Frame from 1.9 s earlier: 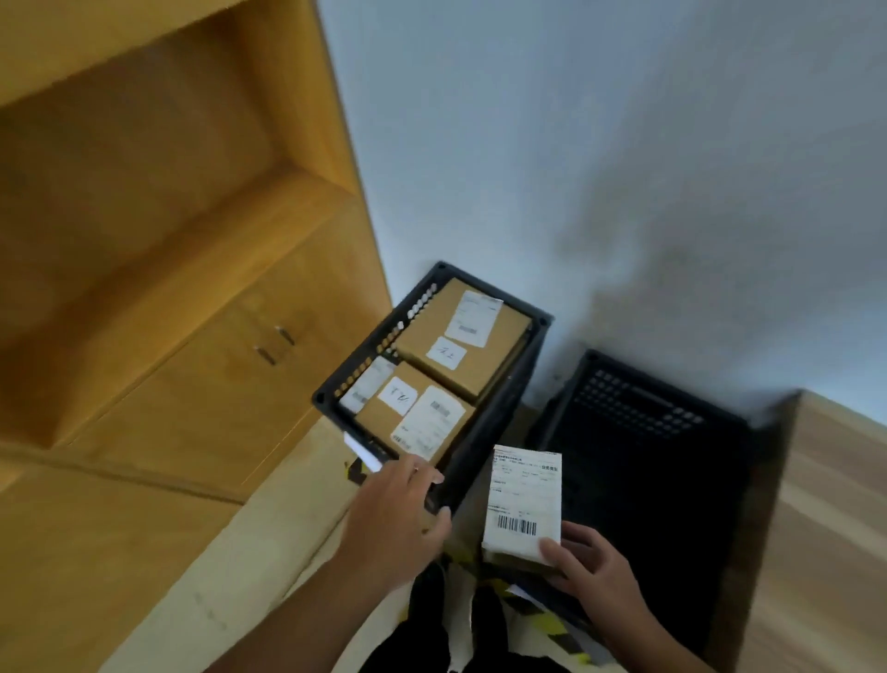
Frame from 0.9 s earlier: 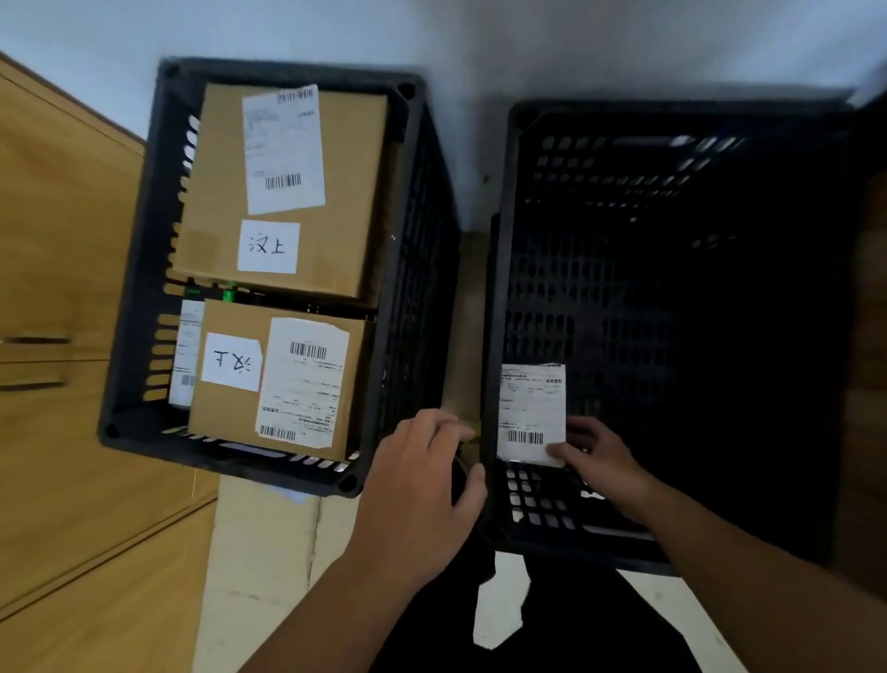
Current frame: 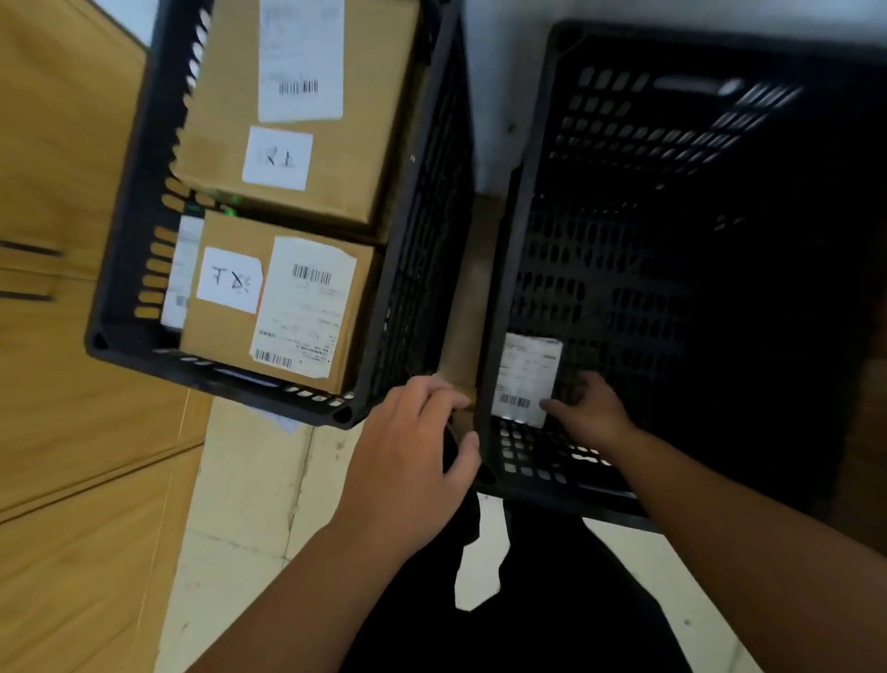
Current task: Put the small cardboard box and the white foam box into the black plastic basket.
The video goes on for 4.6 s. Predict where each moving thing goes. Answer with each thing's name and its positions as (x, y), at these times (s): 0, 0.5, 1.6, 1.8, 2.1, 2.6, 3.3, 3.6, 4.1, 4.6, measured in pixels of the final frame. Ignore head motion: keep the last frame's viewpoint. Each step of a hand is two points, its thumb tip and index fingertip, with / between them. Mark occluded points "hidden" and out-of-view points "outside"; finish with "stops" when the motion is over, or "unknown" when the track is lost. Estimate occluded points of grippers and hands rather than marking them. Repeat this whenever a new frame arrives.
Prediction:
small cardboard box with shipping label: (527, 379) outside hidden hidden hidden hidden hidden hidden hidden hidden

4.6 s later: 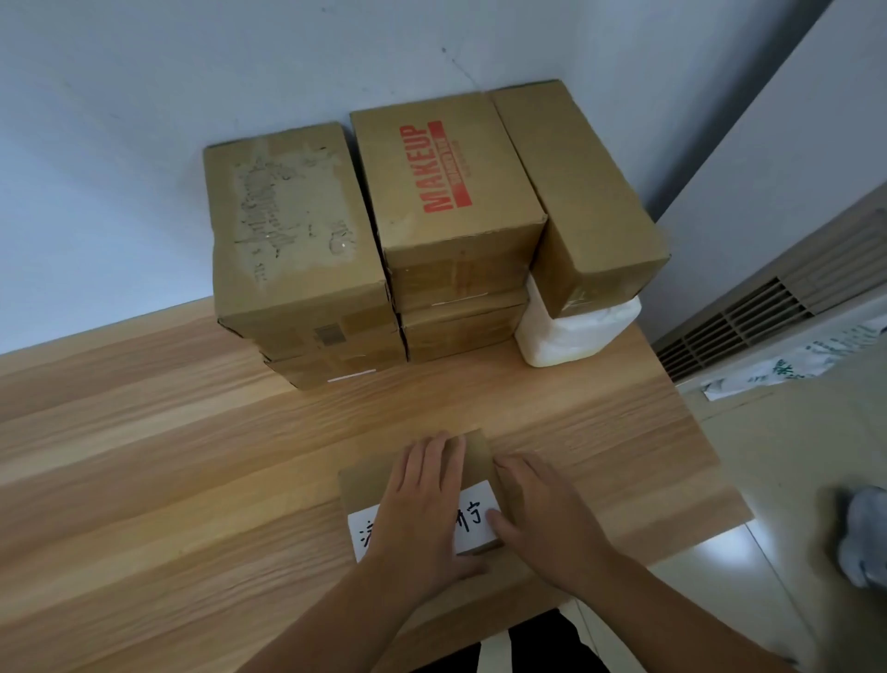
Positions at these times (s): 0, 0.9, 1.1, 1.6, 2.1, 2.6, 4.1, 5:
small cardboard box with shipping label: (464, 497) (522, 477) (515, 467) (510, 447) (503, 422) (459, 459) outside outside
left hand: (499, 563)/(458, 440) (559, 553)/(500, 409) (553, 536)/(486, 403) (553, 541)/(453, 417) (455, 509)/(422, 435) (420, 565)/(367, 510) outside outside
right hand: (489, 511)/(494, 460) (573, 453)/(535, 468) (585, 448)/(527, 475) (571, 453)/(508, 469) (547, 458)/(528, 437) (516, 489)/(491, 447) outside outside

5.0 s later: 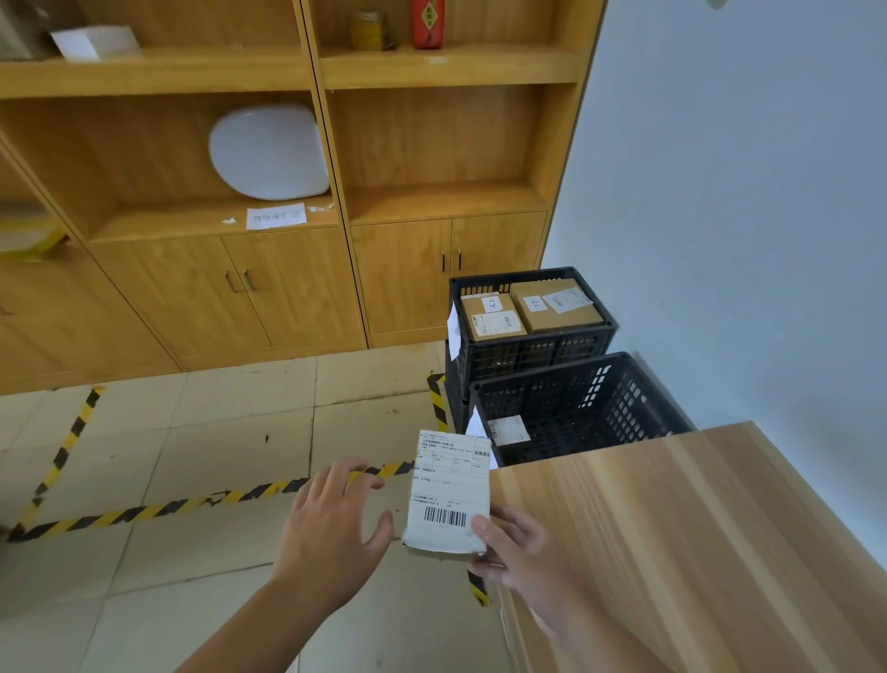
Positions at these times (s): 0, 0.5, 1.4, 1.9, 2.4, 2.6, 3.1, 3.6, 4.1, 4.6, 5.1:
small cardboard box with shipping label: (449, 494) (439, 404) (417, 299) (480, 293) (524, 329) (532, 358) (512, 414) (505, 428) (507, 414) (525, 288) hidden
left hand: (388, 514)/(378, 486) (388, 407)/(385, 389) (380, 300)/(379, 295) (453, 271)/(456, 274) (514, 295)/(523, 294) (518, 310)/(527, 311) (489, 354)/(496, 357) (490, 350)/(498, 352) (493, 348)/(501, 350) (554, 286)/(573, 287) (541, 303)/(578, 312)
right hand: (474, 524)/(477, 503) (457, 420)/(461, 414) (423, 301)/(434, 308) (483, 297)/(492, 301) (521, 336)/(533, 342) (523, 365)/(535, 372) (505, 417)/(514, 421) (495, 424)/(502, 432) (507, 411)/(527, 432) (562, 306)/(600, 317) (529, 322)/(571, 329)

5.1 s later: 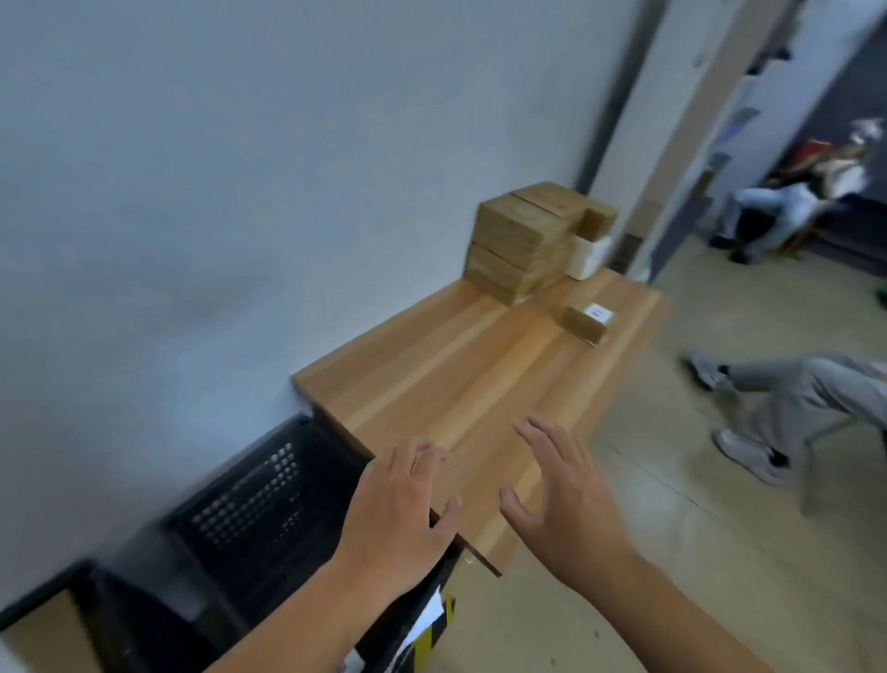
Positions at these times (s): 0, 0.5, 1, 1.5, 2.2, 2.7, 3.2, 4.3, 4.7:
small cardboard box with shipping label: (588, 322) (588, 322) (588, 322) (588, 322) (588, 322) (588, 322) (588, 322) (589, 289) (591, 282)
left hand: (467, 488)/(455, 441) (652, 516)/(641, 461) (772, 492)/(749, 443) (742, 394)/(720, 366) (675, 315)/(652, 314) (662, 293)/(636, 297) (623, 303)/(599, 307) (615, 272)/(594, 284) (614, 269)/(608, 274)
right hand: (501, 491)/(514, 424) (694, 542)/(709, 485) (785, 522)/(795, 477) (754, 431)/(759, 400) (695, 323)/(690, 304) (676, 299)/(661, 288) (627, 308)/(612, 296) (619, 276)/(604, 268) (618, 268)/(609, 276)

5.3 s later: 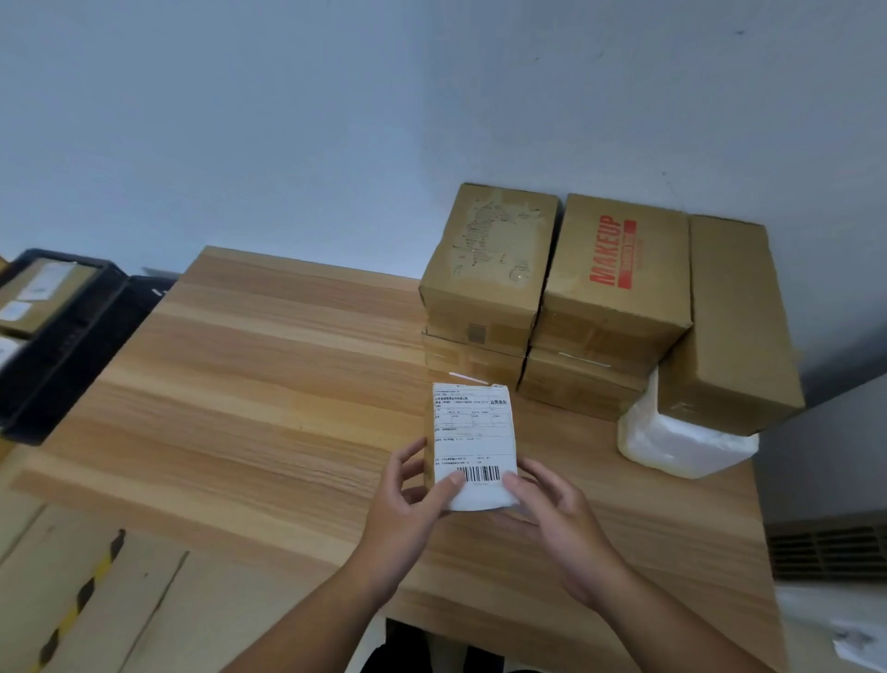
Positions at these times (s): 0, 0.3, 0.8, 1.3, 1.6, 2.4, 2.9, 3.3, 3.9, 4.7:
small cardboard box with shipping label: (471, 447) (401, 463) (218, 517) outside outside outside outside outside outside (38, 390)
left hand: (459, 481)/(429, 440) (376, 487)/(362, 467) (73, 623)/(53, 589) outside outside outside outside outside outside outside
right hand: (502, 481)/(501, 460) (440, 497)/(442, 473) (236, 559)/(259, 521) outside/(37, 620) outside outside outside outside outside (47, 415)/(62, 405)

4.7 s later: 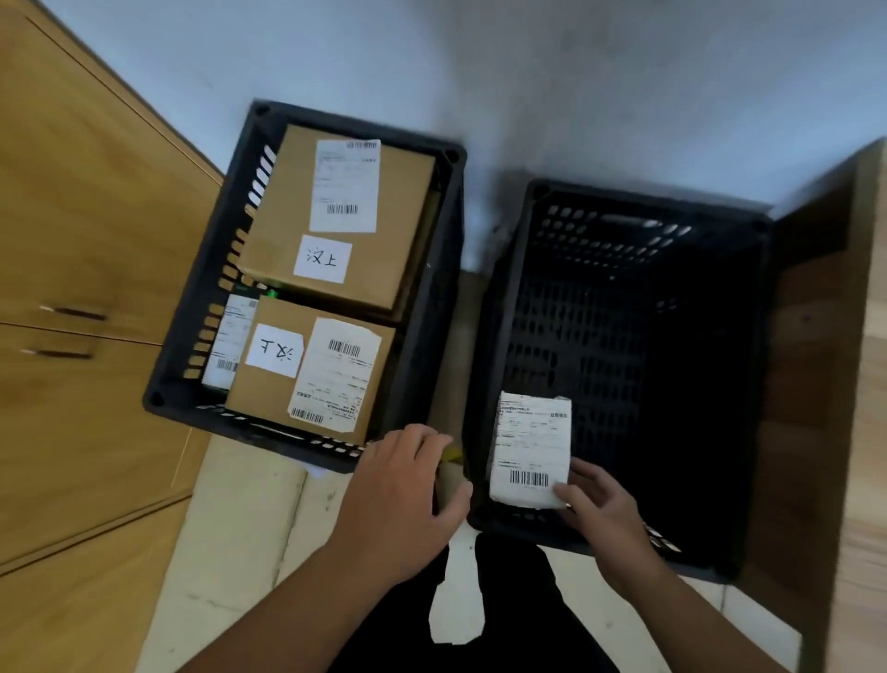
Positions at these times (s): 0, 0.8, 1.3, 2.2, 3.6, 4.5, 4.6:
small cardboard box with shipping label: (531, 450) (526, 460) (668, 636) hidden hidden hidden hidden
left hand: (472, 478)/(457, 434) (475, 497)/(456, 450) (816, 575)/(738, 434) unknown
right hand: (558, 492)/(561, 467) (536, 477)/(570, 452) outside unknown

